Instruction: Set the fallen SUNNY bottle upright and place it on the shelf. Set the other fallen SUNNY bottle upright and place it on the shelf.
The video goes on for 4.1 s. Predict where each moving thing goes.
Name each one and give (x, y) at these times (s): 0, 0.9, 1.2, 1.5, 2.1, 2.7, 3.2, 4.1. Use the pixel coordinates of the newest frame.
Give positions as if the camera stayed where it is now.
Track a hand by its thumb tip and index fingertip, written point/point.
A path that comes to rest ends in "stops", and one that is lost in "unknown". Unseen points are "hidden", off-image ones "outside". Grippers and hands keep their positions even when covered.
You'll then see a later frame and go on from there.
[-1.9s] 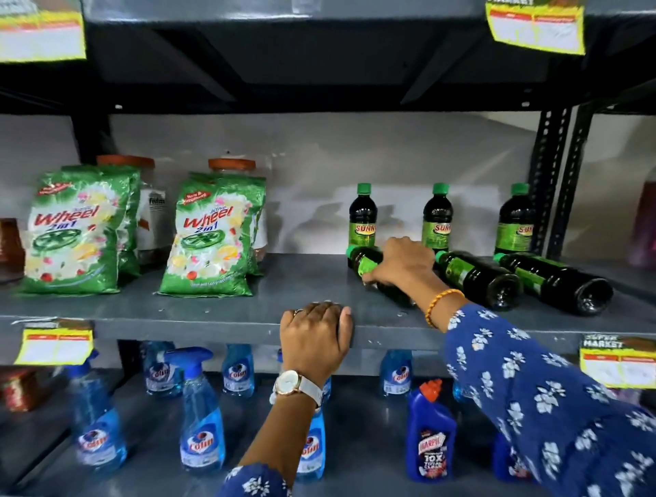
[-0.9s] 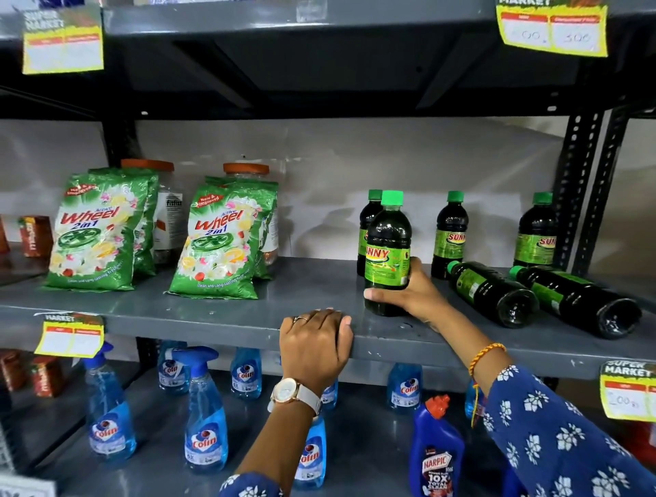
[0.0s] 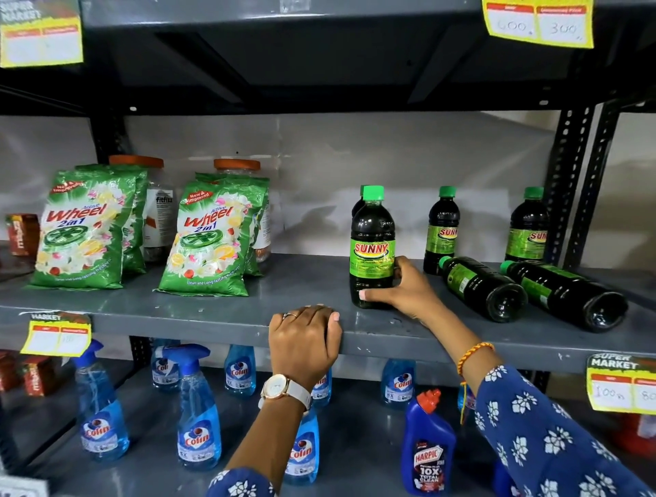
dark SUNNY bottle with green cap: (482, 288) (482, 288) (482, 288) (479, 292) (482, 250) (482, 255) (478, 253) (495, 263)
left hand: (332, 312)/(330, 321) (329, 315)/(328, 326) (340, 317)/(330, 300) (500, 328)/(467, 327) (490, 321)/(453, 334) (476, 316)/(455, 328) (475, 317)/(455, 328) (467, 321)/(455, 336)
right hand: (358, 294)/(378, 265) (366, 318)/(380, 290) (399, 283)/(419, 257) (459, 262)/(491, 258) (473, 263)/(497, 252) (472, 296)/(493, 263) (467, 293)/(495, 260) (485, 309)/(490, 281)

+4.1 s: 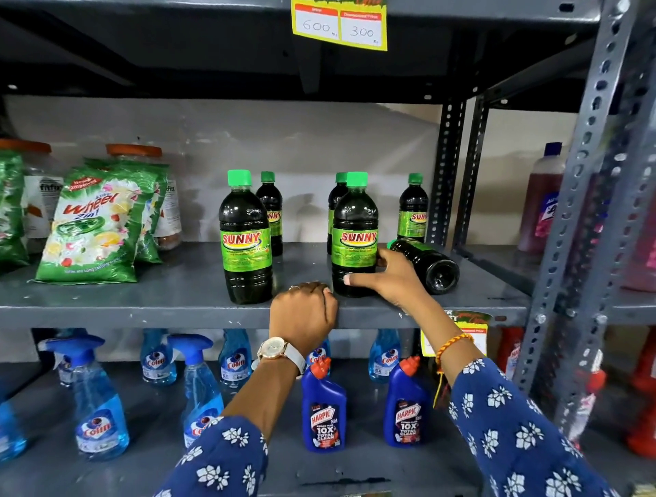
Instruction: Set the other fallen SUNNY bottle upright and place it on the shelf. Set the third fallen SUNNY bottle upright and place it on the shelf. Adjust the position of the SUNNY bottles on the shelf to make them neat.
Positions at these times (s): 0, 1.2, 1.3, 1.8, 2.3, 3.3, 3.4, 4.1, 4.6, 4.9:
dark SUNNY bottle with green cap: (424, 264) (419, 261) (425, 258) (438, 235) (434, 234) (432, 232) (432, 232) (443, 239) (447, 241) (455, 238)
left hand: (325, 290)/(320, 305) (446, 300)/(431, 316) (437, 297)/(423, 313) (431, 298)/(423, 305) (430, 296)/(424, 318) (431, 295)/(425, 318) (431, 295)/(425, 318) (431, 298)/(430, 321) (434, 299)/(429, 316) (291, 250)/(269, 233)
right hand: (343, 279)/(353, 255) (413, 263)/(431, 244) (416, 260)/(436, 251) (431, 260)/(434, 249) (426, 267)/(447, 244) (425, 271)/(446, 243) (426, 272)/(445, 243) (440, 284)/(453, 253) (443, 284)/(458, 249) (393, 262)/(424, 215)

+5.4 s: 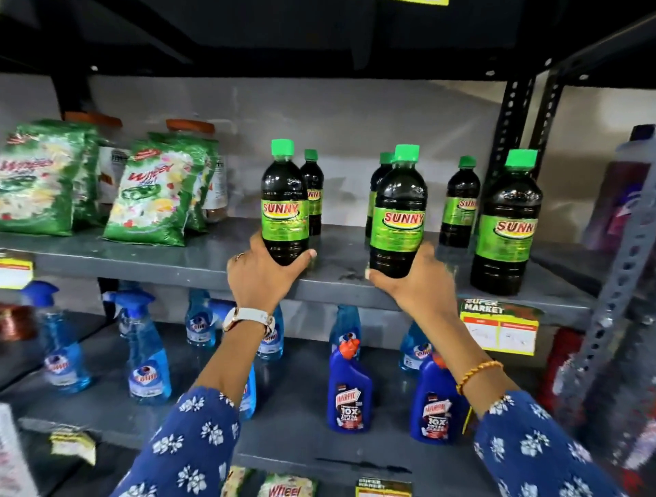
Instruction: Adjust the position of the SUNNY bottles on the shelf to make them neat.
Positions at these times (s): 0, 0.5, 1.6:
left hand: (310, 250)/(265, 244) (309, 248)/(266, 244) (426, 255)/(365, 224)
right hand: (369, 270)/(413, 252) (367, 270)/(413, 252) (474, 284)/(486, 256)

